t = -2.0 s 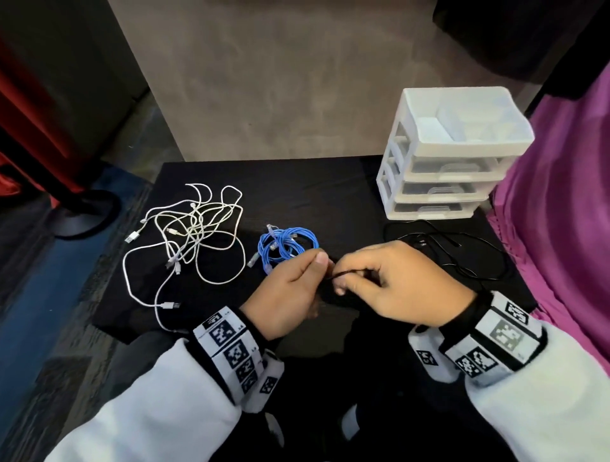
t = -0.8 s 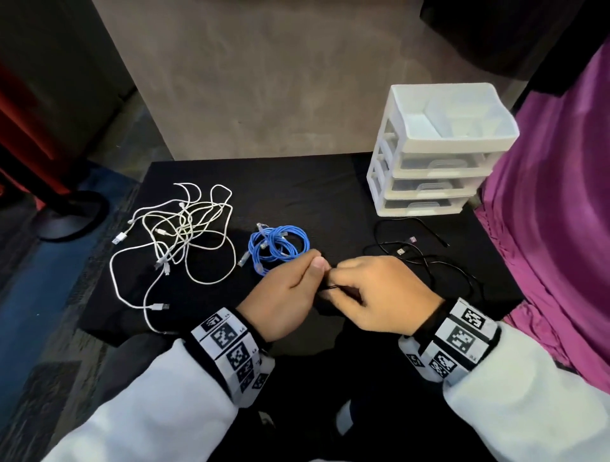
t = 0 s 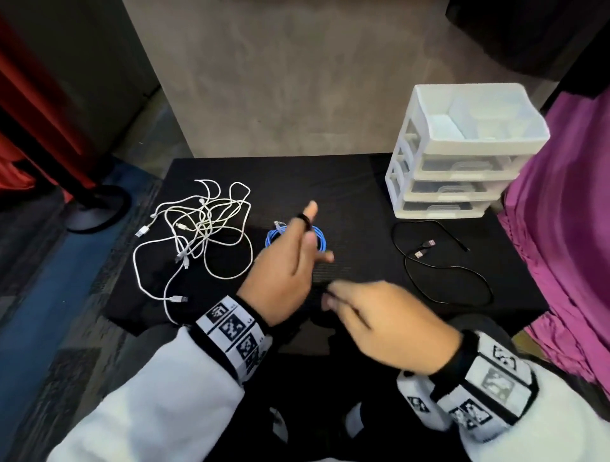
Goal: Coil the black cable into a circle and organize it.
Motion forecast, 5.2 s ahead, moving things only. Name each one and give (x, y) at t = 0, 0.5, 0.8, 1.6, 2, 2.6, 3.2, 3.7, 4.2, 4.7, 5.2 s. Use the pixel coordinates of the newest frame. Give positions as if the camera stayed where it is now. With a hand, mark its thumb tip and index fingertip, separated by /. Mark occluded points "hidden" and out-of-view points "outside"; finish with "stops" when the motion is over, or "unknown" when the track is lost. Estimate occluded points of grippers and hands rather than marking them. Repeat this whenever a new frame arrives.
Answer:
black USB cable: (307, 233) (294, 226) (287, 222) (266, 230) (323, 271) (326, 277) (325, 253) (324, 266) (290, 255) (321, 245) (325, 256)
left hand: (313, 234)/(323, 221) (275, 203)/(278, 215) (295, 232)/(301, 207) (254, 198)/(270, 197) (319, 254)/(330, 292) (305, 245)/(304, 274) (301, 235)/(316, 263) (299, 245)/(320, 267) (261, 225)/(276, 248) (291, 220)/(315, 239) (296, 227)/(318, 247)
right hand: (332, 305)/(331, 304) (333, 280)/(321, 288) (309, 316)/(312, 321) (303, 321)/(300, 324) (337, 246)/(342, 251) (336, 246)/(327, 248) (330, 275)/(318, 253) (320, 267)/(313, 236) (345, 272)/(336, 257) (327, 258)/(331, 261) (323, 271)/(318, 268)

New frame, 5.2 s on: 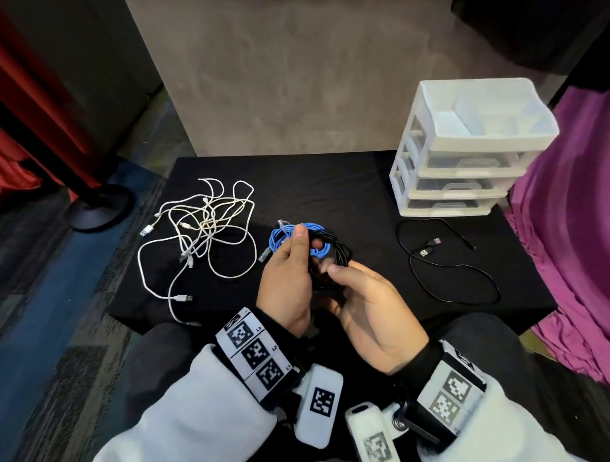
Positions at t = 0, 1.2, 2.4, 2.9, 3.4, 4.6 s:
black USB cable: (330, 255) (316, 261) (345, 279) (341, 280) (340, 281) (325, 293)
left hand: (301, 225)/(323, 245) (292, 238)/(305, 246) (328, 272)/(328, 265) (323, 272)/(330, 261) (324, 268)/(330, 266) (318, 260)/(325, 266)
right hand: (328, 270)/(323, 267) (338, 282)/(336, 276) (339, 266)/(338, 263) (338, 268)/(337, 264) (338, 270)/(341, 267) (341, 269)/(342, 274)

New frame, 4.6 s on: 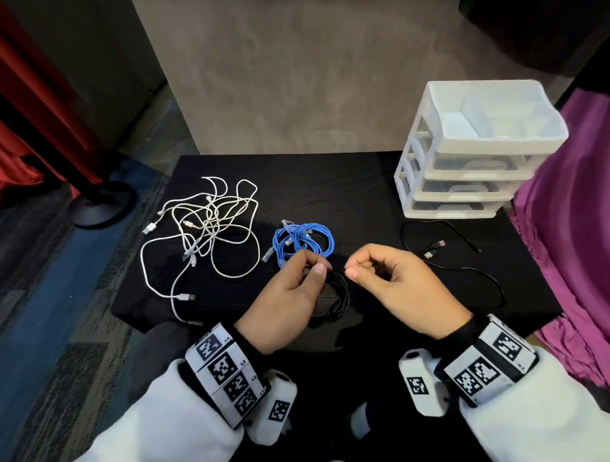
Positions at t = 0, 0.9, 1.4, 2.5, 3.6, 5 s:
black USB cable: (330, 295) (339, 280) (332, 280) (328, 262) stops
black USB cable: (450, 263) (450, 263) (450, 263) (458, 242) (386, 253) (362, 237)
left hand: (323, 262)/(331, 268) (332, 261)/(340, 251) (320, 260)/(325, 253) (297, 245)/(297, 248) (328, 240)/(329, 265) (283, 237)/(290, 244)
right hand: (346, 271)/(348, 276) (351, 266)/(341, 244) (351, 275)/(337, 259) (404, 252)/(410, 249) (414, 252)/(418, 261) (347, 272)/(344, 286)

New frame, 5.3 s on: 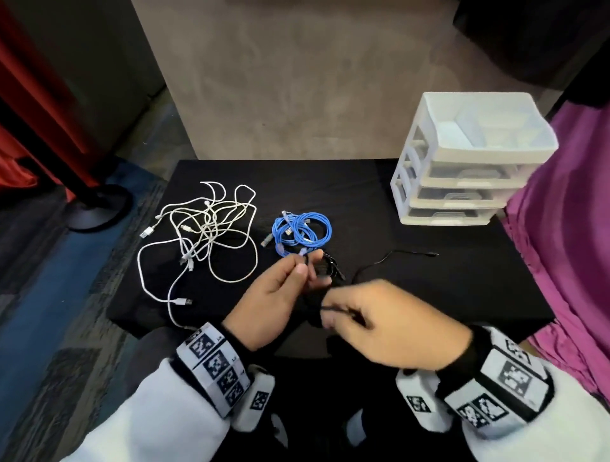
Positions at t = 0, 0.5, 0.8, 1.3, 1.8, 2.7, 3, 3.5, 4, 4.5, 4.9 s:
black USB cable: (353, 279) (346, 280) (339, 282) (335, 285) (301, 267) (281, 224) (297, 249) (326, 285) (325, 280) (329, 269) (349, 271)
left hand: (309, 263)/(315, 282) (342, 282)/(346, 289) (328, 271)/(322, 287) (319, 259)/(337, 277) (286, 234)/(295, 237) (263, 204)/(278, 219) (296, 236)/(307, 248) (314, 259)/(315, 285) (308, 252)/(318, 273) (309, 249)/(328, 267) (333, 249)/(346, 263)
right hand: (327, 313)/(333, 321) (343, 251)/(330, 262) (340, 256)/(326, 262) (334, 250)/(321, 260) (347, 265)/(338, 279) (350, 266)/(350, 281) (307, 329)/(325, 335) (343, 263)/(337, 260) (335, 283)/(324, 263) (336, 283)/(330, 258) (354, 274)/(348, 252)

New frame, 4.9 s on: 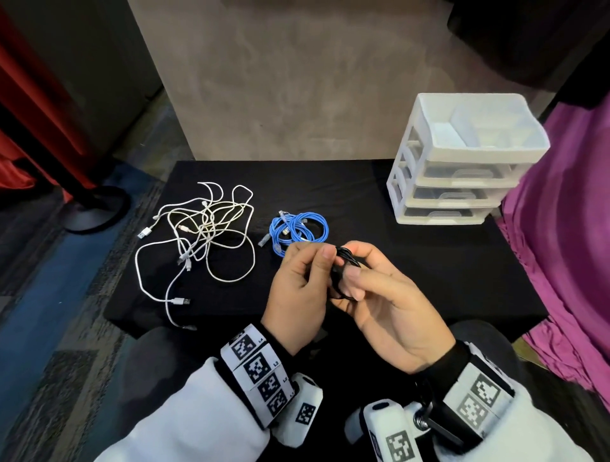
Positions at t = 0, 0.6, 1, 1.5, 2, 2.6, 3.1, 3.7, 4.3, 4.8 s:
black USB cable: (345, 269) (324, 290) (317, 287) (328, 271) (333, 270) (325, 278) (326, 279) (319, 278) (312, 286) (284, 269)
left hand: (329, 247)/(342, 260) (308, 259)/(321, 275) (299, 250)/(308, 275) (304, 251)/(320, 269) (310, 247)/(317, 267) (314, 268)/(323, 279) (312, 271)/(322, 279) (299, 267)/(312, 277) (298, 277)/(308, 274) (268, 263)/(270, 258)
right hand: (349, 271)/(344, 250) (339, 282)/(344, 283) (348, 269)/(350, 272) (340, 270)/(334, 261) (334, 286)/(333, 267) (326, 280)/(329, 264) (334, 276)/(334, 265) (329, 277)/(334, 265) (319, 285)/(322, 276) (331, 282)/(329, 275)

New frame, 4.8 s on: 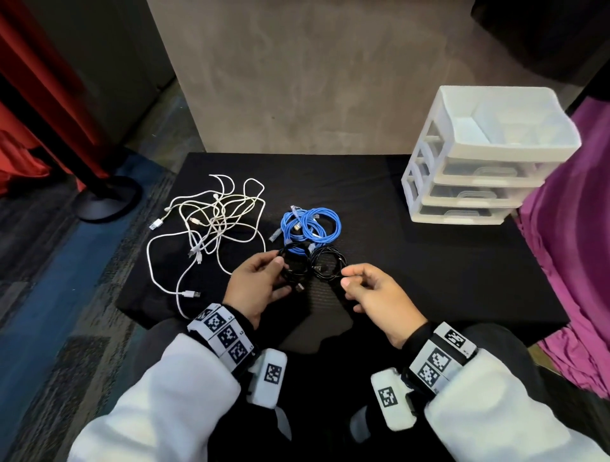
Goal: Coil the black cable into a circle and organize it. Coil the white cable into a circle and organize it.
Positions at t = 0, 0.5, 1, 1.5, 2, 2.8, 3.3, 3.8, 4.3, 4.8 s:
black USB cable: (328, 264) (328, 264) (328, 264) (328, 264) (328, 264) (328, 264) (328, 264) (328, 264) (336, 262) (258, 224)
black USB cable: (295, 266) (296, 264) (296, 264) (294, 266) (300, 253) (304, 246) (233, 257) (233, 259) stops
coiled blue cables: (310, 228) (310, 228) (310, 228) (305, 225) (308, 217) (315, 220) (251, 222) (254, 221) stops
tangled white cables: (226, 221) (226, 221) (226, 221) (223, 220) (246, 210) (249, 182) (300, 102) (336, 214) (331, 214) (367, 229)
left hand: (280, 259)/(282, 254) (274, 254)/(273, 257) (167, 268)/(158, 267) (236, 249)/(188, 205) (250, 231)/(230, 198) (241, 182)/(225, 182) (279, 113)/(269, 118) (358, 212)/(331, 197) (333, 272)/(325, 256) (243, 225)/(237, 225)
right hand: (343, 280)/(341, 273) (332, 272)/(333, 267) (278, 280)/(275, 281) (285, 259)/(298, 234) (292, 266)/(295, 224) (297, 259)/(304, 231) (228, 266)/(238, 229) (359, 235)/(362, 245) (338, 246)/(330, 227) (395, 254)/(389, 250)

